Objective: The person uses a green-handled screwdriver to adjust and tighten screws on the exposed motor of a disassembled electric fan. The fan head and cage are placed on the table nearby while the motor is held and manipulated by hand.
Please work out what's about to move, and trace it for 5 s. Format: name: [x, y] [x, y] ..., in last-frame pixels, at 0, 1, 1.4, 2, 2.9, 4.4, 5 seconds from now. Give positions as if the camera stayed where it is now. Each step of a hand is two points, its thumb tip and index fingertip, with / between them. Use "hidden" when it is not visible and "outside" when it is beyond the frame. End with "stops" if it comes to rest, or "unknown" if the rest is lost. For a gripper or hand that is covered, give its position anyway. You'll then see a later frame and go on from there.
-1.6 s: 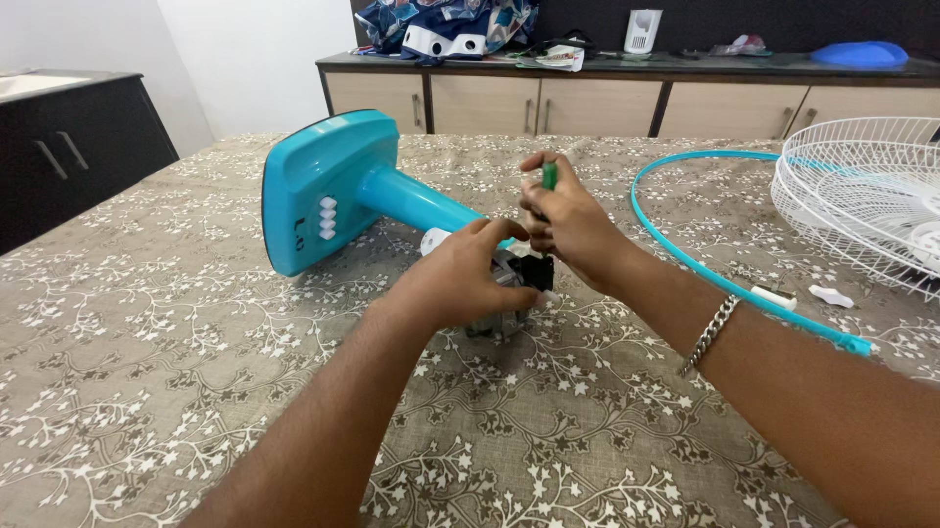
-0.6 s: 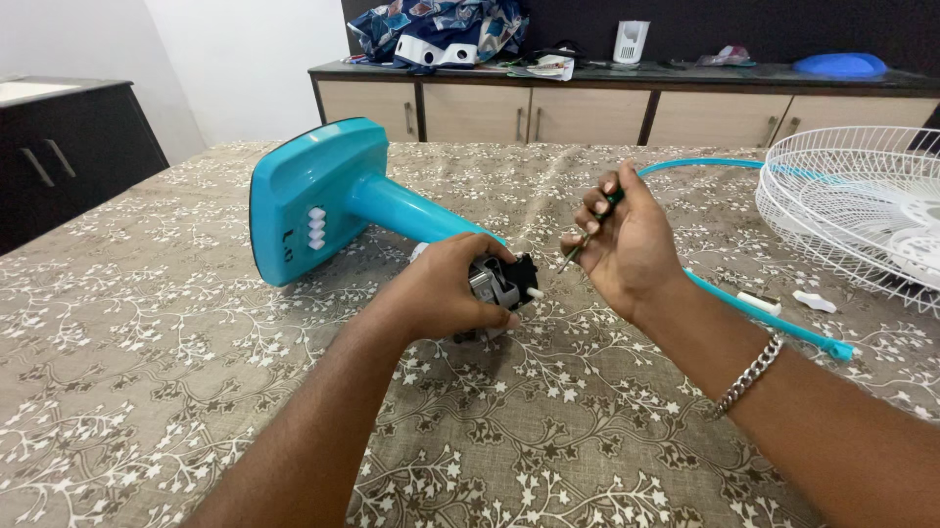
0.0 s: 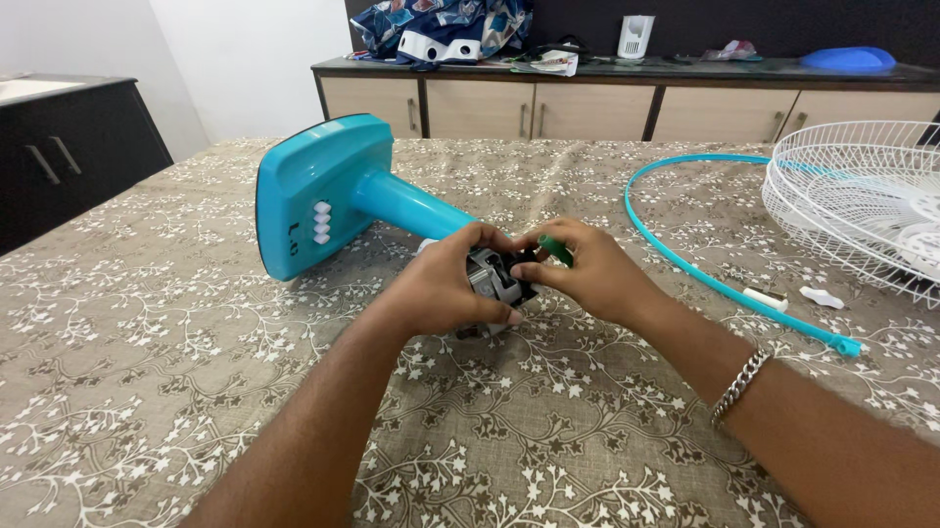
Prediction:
green-handled screwdriver: [558, 251] [581, 240] [575, 270] [568, 273] [568, 266] [564, 273] [577, 292]
left hand: [516, 324]/[502, 249] [513, 333]/[518, 266] [516, 321]/[510, 257] [510, 312]/[501, 250] [503, 306]/[486, 254] [519, 324]/[506, 240] [516, 316]/[502, 239]
right hand: [516, 276]/[516, 250] [542, 243]/[543, 252] [540, 289]/[541, 279] [534, 275]/[535, 278] [532, 269]/[536, 268] [528, 287]/[533, 290] [553, 267]/[539, 274]

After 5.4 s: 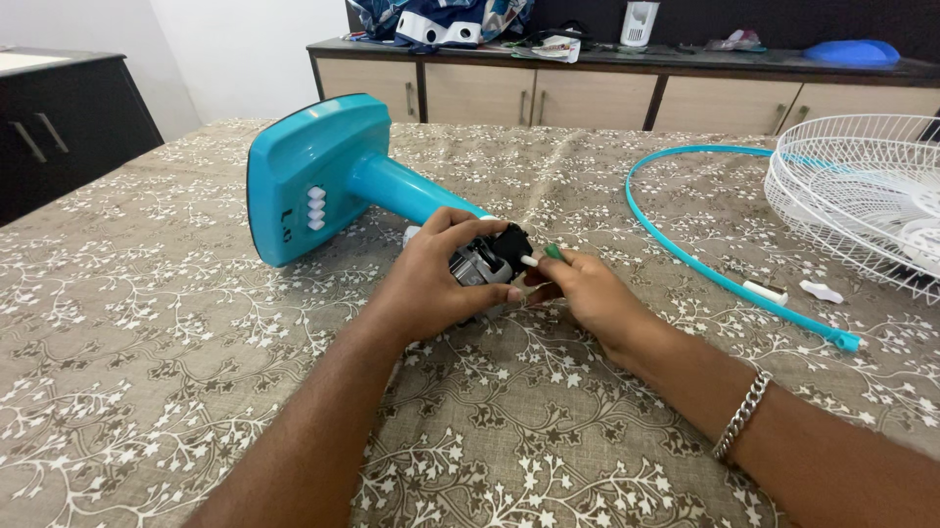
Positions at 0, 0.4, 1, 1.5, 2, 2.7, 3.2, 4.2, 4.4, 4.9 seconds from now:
green-handled screwdriver: [558, 258] [584, 256] [623, 262] [647, 276] [729, 271] [610, 253] [586, 310] stops
exposed fan motor on turquoise stand: [480, 261] [489, 263] [486, 268] [487, 262] [492, 262] [507, 260] [498, 262] stops
left hand: [516, 303]/[502, 228] [518, 297]/[512, 232] [511, 282]/[510, 238] [500, 302]/[508, 240] [512, 301]/[504, 255] [526, 292]/[524, 256] [520, 295]/[504, 259] [519, 290]/[501, 257] stops
right hand: [540, 261]/[527, 280] [554, 248]/[561, 271] [573, 281]/[589, 274] [613, 296]/[624, 275] [700, 277]/[716, 272] [603, 228]/[607, 202] [579, 292]/[559, 282] [574, 288]/[553, 278] stops

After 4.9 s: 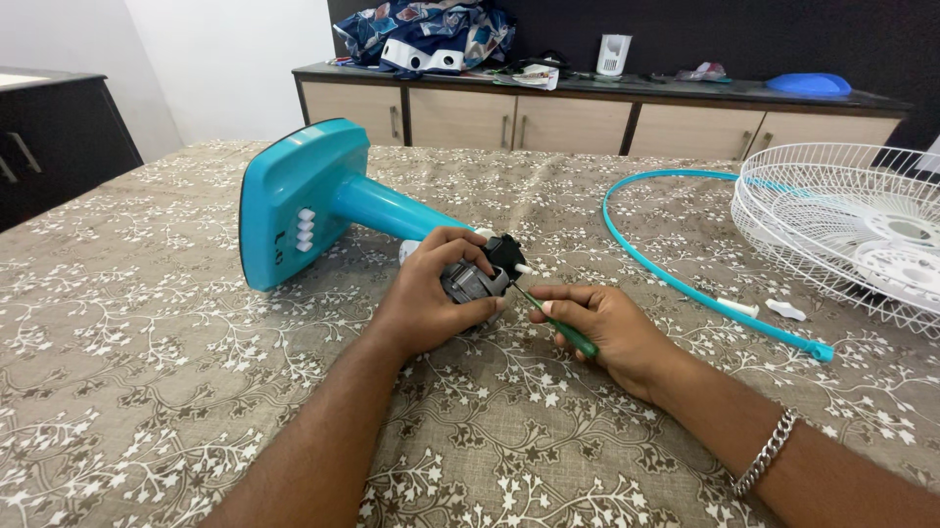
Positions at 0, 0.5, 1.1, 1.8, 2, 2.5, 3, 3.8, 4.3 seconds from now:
green-handled screwdriver: [561, 326] [559, 322] [533, 301] [540, 296] [540, 295] [545, 296] [546, 295] [566, 261] [571, 327]
right hand: [549, 306]/[529, 294] [553, 305]/[532, 295] [525, 297]/[520, 313] [538, 307]/[529, 290] [530, 295]/[531, 292] [526, 298]/[545, 282] [527, 296]/[536, 272] [559, 274]/[555, 268] [549, 307]/[541, 331]

